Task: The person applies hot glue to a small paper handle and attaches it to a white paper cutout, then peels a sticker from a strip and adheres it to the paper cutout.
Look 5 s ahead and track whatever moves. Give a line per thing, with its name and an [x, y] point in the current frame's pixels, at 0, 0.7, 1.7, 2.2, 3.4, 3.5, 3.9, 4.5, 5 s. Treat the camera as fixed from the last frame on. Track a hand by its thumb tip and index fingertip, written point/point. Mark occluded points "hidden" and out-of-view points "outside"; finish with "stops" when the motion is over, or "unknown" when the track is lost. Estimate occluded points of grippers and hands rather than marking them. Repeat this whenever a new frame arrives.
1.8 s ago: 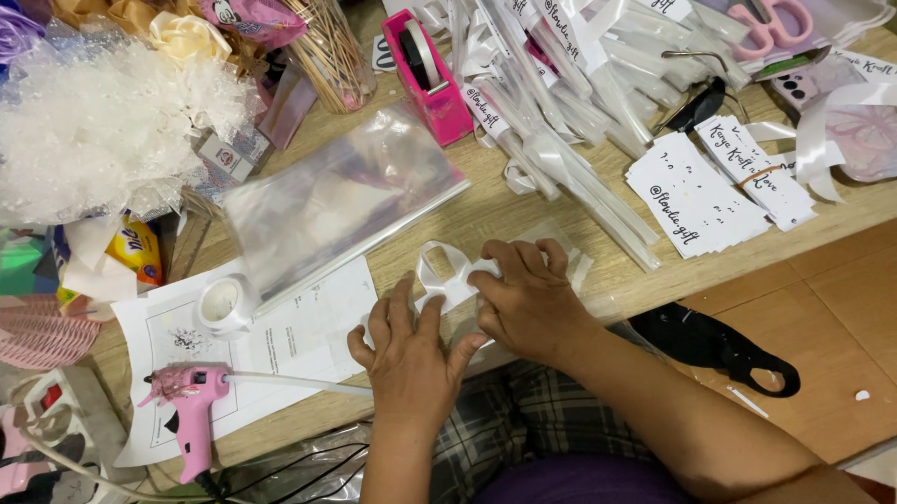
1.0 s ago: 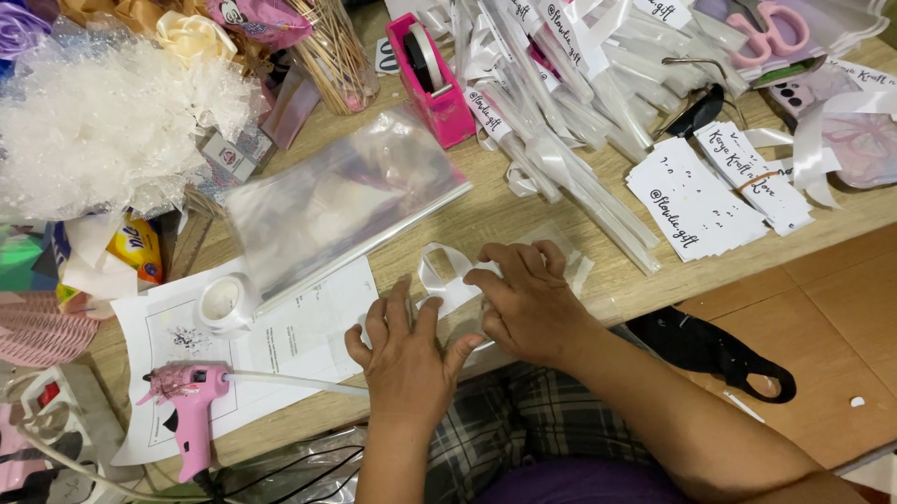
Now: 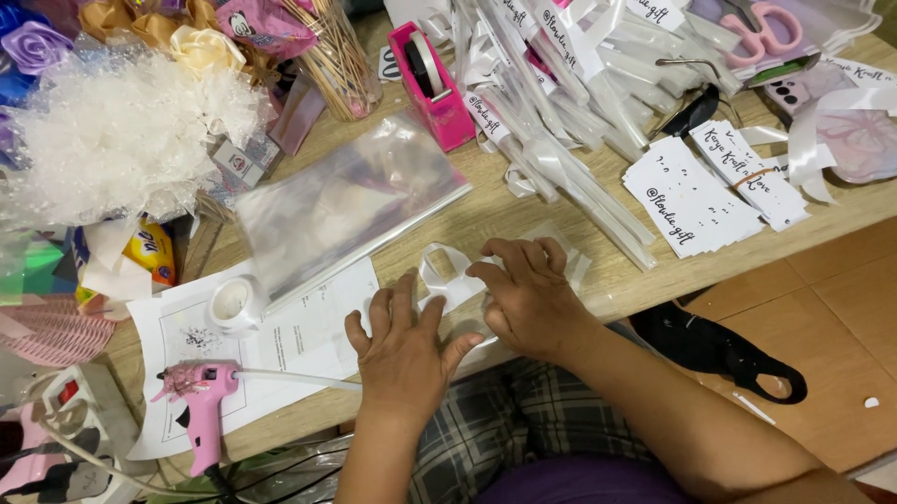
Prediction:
clear plastic sleeve with white ribbon handle: [462, 309] [465, 310] [478, 290] [468, 293] [490, 295] [491, 294] [491, 306] [476, 298] [469, 295]
left hand: [479, 334]/[442, 306] [484, 327]/[439, 292] [466, 334]/[423, 287] [462, 338]/[423, 298] [425, 318]/[423, 297] [424, 319]/[427, 307] [422, 346]/[435, 336] [409, 349]/[421, 314] [409, 318]/[409, 313]
right hand: [498, 300]/[475, 272] [490, 304]/[477, 283] [660, 236]/[687, 204] [746, 215]/[780, 179] [565, 303]/[565, 281] [566, 302]/[566, 283] [559, 299]/[568, 276] [629, 242]/[641, 216] [770, 158]/[771, 146]

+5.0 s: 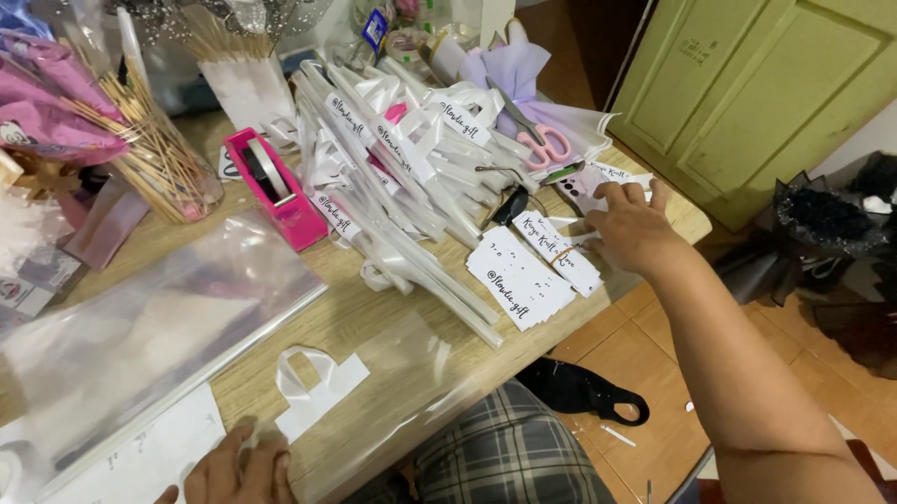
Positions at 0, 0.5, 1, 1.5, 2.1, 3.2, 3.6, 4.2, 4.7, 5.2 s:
clear plastic sleeve with white ribbon handle: [353, 409] [346, 414] [349, 410] [361, 404] [364, 399] [359, 396] [357, 397] [347, 419] [362, 437] [349, 430]
white @flowlie.gift paper label: hidden [591, 181] [535, 188] [523, 189] [488, 277] stops
loose white satin ribbon strip: [583, 231] [577, 217] [587, 226] [553, 262] [569, 252] [498, 204] [396, 263] stops
left hand: [285, 453]/[284, 447] [273, 452]/[272, 448] [282, 453]/[279, 443] [289, 453]/[277, 409] [292, 441]/[284, 407] [289, 437]/[283, 407] [289, 438]/[278, 400] [289, 446]/[286, 410] [279, 477]/[299, 447] [272, 459]/[258, 420]
right hand: [584, 245]/[583, 235] [582, 199]/[590, 203] [558, 191]/[562, 187] [547, 194]/[548, 190] [567, 258]/[559, 235] [521, 186]/[526, 166] [442, 237]/[446, 222] [398, 398]/[387, 381] [394, 398]/[402, 393] [408, 403]/[412, 383]

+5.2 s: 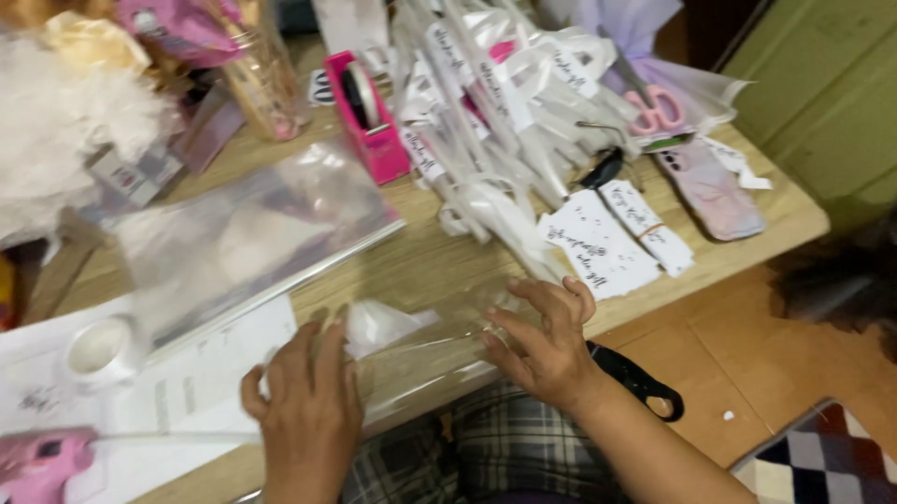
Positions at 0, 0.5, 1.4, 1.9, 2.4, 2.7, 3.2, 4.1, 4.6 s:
clear plastic sleeve with white ribbon handle: [418, 350] [414, 338] [387, 341] stops
rubber-banded bundle of Karya Kraft labels: [646, 227] [643, 222] [530, 308] [462, 393] [468, 402] [468, 401] [469, 398] [480, 367] [478, 367]
left hand: [347, 360]/[340, 321] [341, 353]/[330, 318] [464, 393]/[446, 336] [438, 386]/[448, 361] [454, 392]/[418, 358] [453, 393]/[440, 383] [459, 396]/[435, 355] [466, 412]/[470, 414] [459, 411]/[470, 408]
right hand: [480, 334]/[488, 315] [654, 248]/[669, 228] [552, 356]/[591, 333] [479, 383]/[471, 346] [472, 359]/[468, 351] [476, 356]/[470, 349] [485, 359]/[484, 354] [502, 329]/[508, 309] [486, 354]/[491, 306]

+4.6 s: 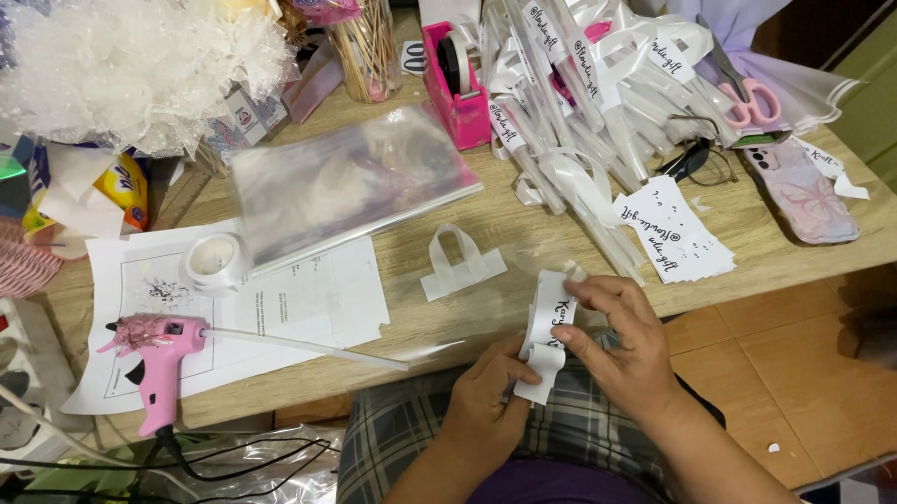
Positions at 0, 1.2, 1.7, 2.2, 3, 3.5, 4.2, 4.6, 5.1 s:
rubber-banded bundle of Karya Kraft labels: [544, 344] [541, 347] [544, 340] [549, 361] [537, 356] [539, 355] [546, 364] stops
left hand: [522, 383]/[535, 380] [538, 381]/[534, 377] [531, 384]/[535, 378] [547, 379]/[547, 317] [514, 328]/[565, 348] [516, 330]/[569, 349] [526, 341]/[564, 352] [520, 344]/[565, 327] [521, 347]/[566, 321]
right hand: [559, 331]/[571, 285] [562, 337]/[594, 318] [560, 319]/[584, 313] [570, 317]/[568, 309] [571, 305]/[564, 300] [578, 297]/[573, 295] [591, 313]/[571, 302] [582, 299]/[575, 301] [578, 295]/[582, 298]

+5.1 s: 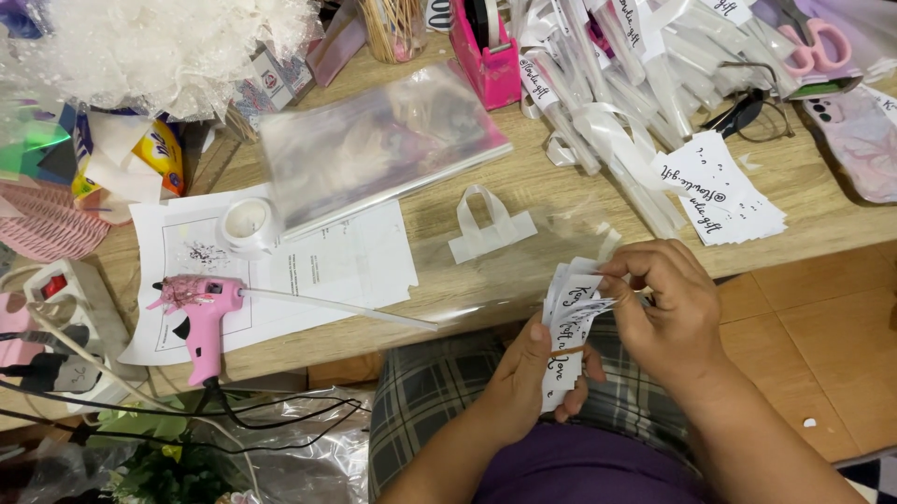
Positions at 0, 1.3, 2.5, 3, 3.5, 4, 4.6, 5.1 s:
rubber-banded bundle of Karya Kraft labels: [568, 340] [543, 335] [554, 340] [561, 346] [568, 354] [550, 336] [523, 324] [796, 156]
white Karya Kraft n' Love paper label: [586, 307] [686, 248] outside stops
white Karya Kraft n' Love paper label: hidden hidden hidden [570, 311] [598, 295] [666, 275] [755, 285] [815, 292]
left hand: [540, 325]/[590, 298] [516, 324]/[573, 319] [529, 324]/[583, 327] [541, 331]/[586, 324] [546, 341]/[590, 321] [525, 331]/[565, 311] [500, 334]/[542, 292] [550, 349]/[525, 280]
right hand: [603, 270]/[608, 274] [736, 228]/[743, 228] [663, 274]/[681, 237] [561, 331]/[587, 282] [641, 266]/[663, 279] [705, 262]/[721, 265] [563, 359]/[560, 357] [807, 197]/[810, 203]

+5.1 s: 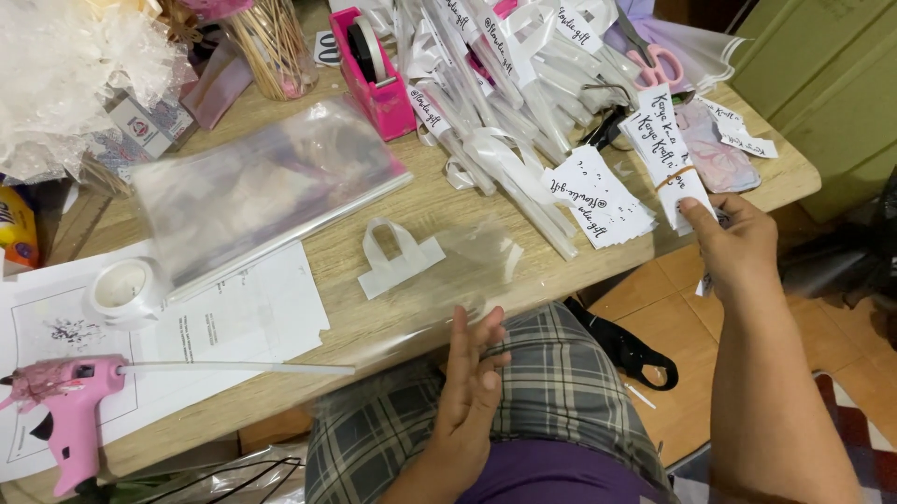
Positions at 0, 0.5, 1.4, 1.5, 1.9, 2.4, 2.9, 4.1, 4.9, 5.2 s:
white Karya Kraft n' Love paper label: [705, 280] [689, 230] [456, 336] [445, 332] [423, 274] [418, 269] [421, 262] [414, 271] stops
left hand: [489, 377]/[457, 310] [513, 377]/[514, 333] [408, 352]/[405, 345] [400, 351]/[395, 345] [378, 296]/[384, 290] [386, 289]/[389, 286] [400, 303]/[397, 278] [402, 310]/[401, 285] [399, 318]/[406, 286] [406, 318]/[405, 286]
right hand: [685, 200]/[689, 204] [683, 238]/[691, 198] [496, 326]/[494, 303] [487, 319]/[485, 294] [455, 262]/[457, 246] [449, 254]/[449, 244] [407, 368]/[400, 287] [425, 358]/[431, 268] [427, 344]/[440, 276] [420, 348]/[438, 272]

